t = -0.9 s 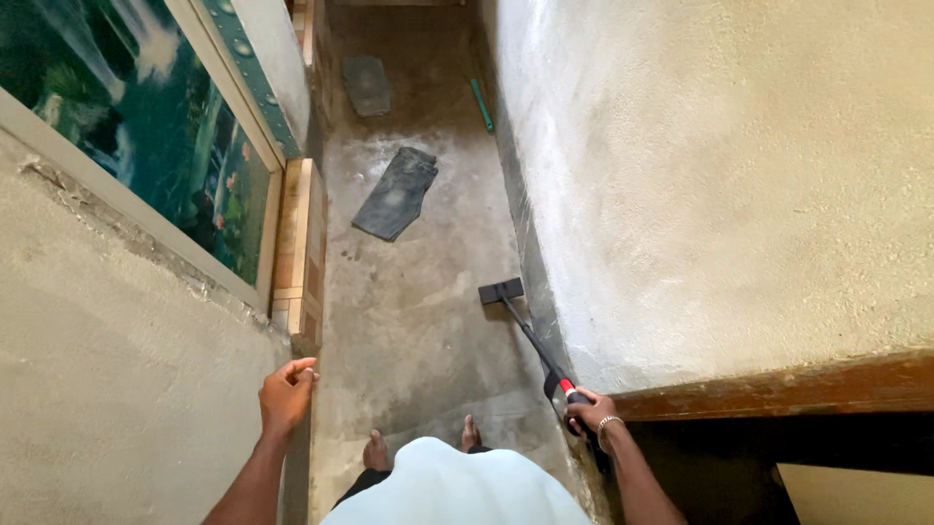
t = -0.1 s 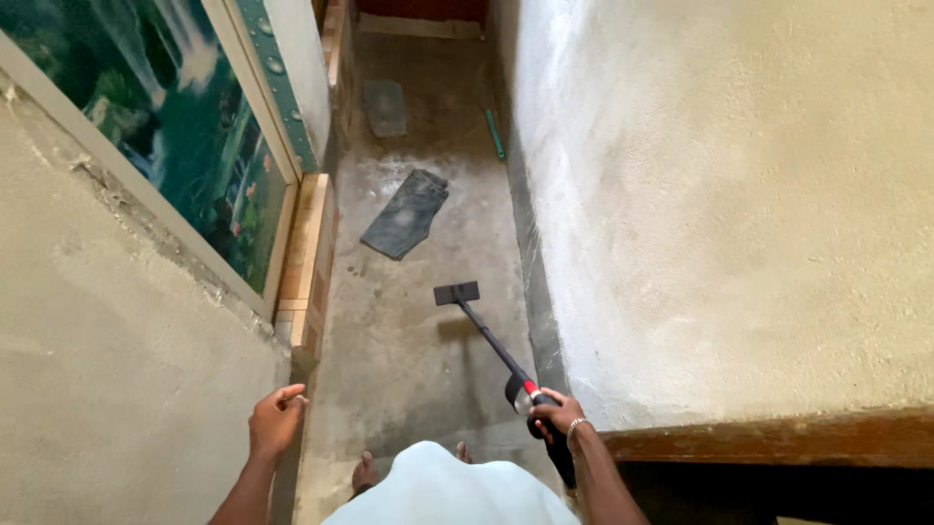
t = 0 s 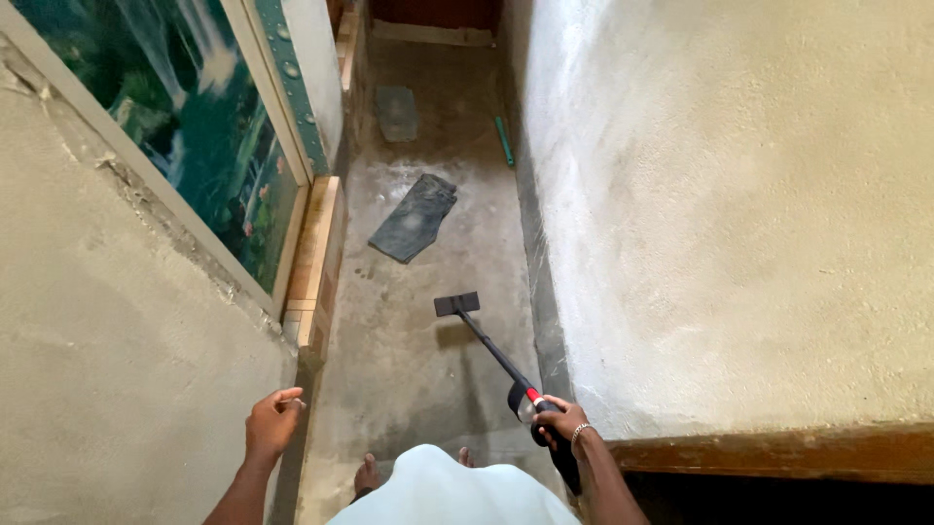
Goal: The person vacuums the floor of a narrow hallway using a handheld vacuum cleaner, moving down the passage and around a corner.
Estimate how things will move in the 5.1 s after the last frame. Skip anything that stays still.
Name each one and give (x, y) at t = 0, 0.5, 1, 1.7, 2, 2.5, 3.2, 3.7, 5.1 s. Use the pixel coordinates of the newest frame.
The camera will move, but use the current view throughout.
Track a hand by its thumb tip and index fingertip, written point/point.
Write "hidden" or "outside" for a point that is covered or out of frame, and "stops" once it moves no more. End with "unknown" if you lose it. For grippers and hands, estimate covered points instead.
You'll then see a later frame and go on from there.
black and red stick vacuum cleaner: (521, 382) (492, 348) (502, 381) (459, 351) (419, 331) (418, 347) (448, 388) (464, 352) (505, 352)
left hand: (296, 403)/(297, 390) (291, 390)/(297, 377) (271, 401)/(280, 389) (260, 419)/(268, 408) (267, 415)/(274, 404) (255, 397)/(262, 386) (288, 412)/(293, 397) (358, 404)/(365, 389) (341, 366)/(349, 355)
right hand: (534, 415)/(538, 392) (506, 379)/(508, 362) (526, 411)/(524, 390) (478, 387)/(479, 365) (429, 365)/(436, 344) (437, 382)/(439, 359) (476, 422)/(474, 396) (478, 391)/(482, 366) (515, 389)/(523, 368)

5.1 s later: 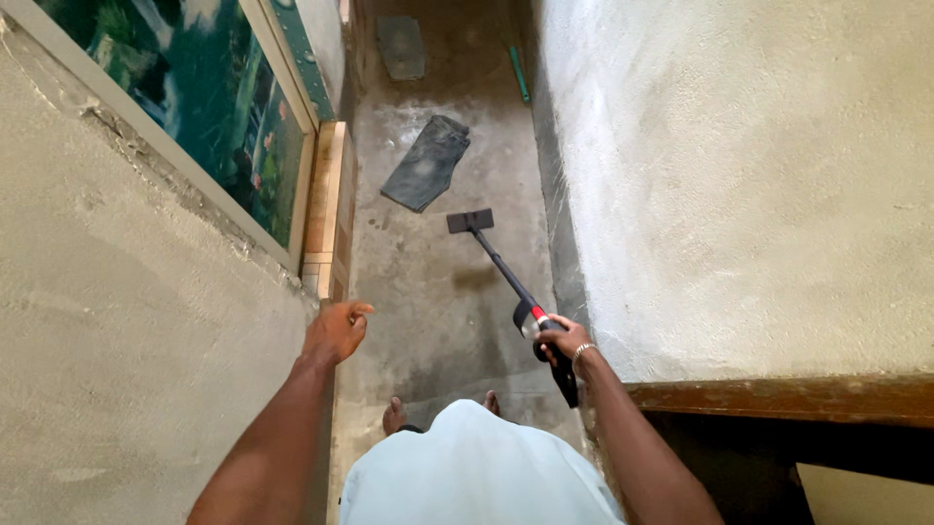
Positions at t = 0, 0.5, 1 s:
black and red stick vacuum cleaner: (527, 300) (541, 332) (527, 297)
left hand: (362, 320)/(369, 308) (353, 324)/(357, 310) (344, 319)/(349, 304)
right hand: (538, 337)/(546, 316) (556, 370)/(561, 346) (536, 328)/(543, 313)

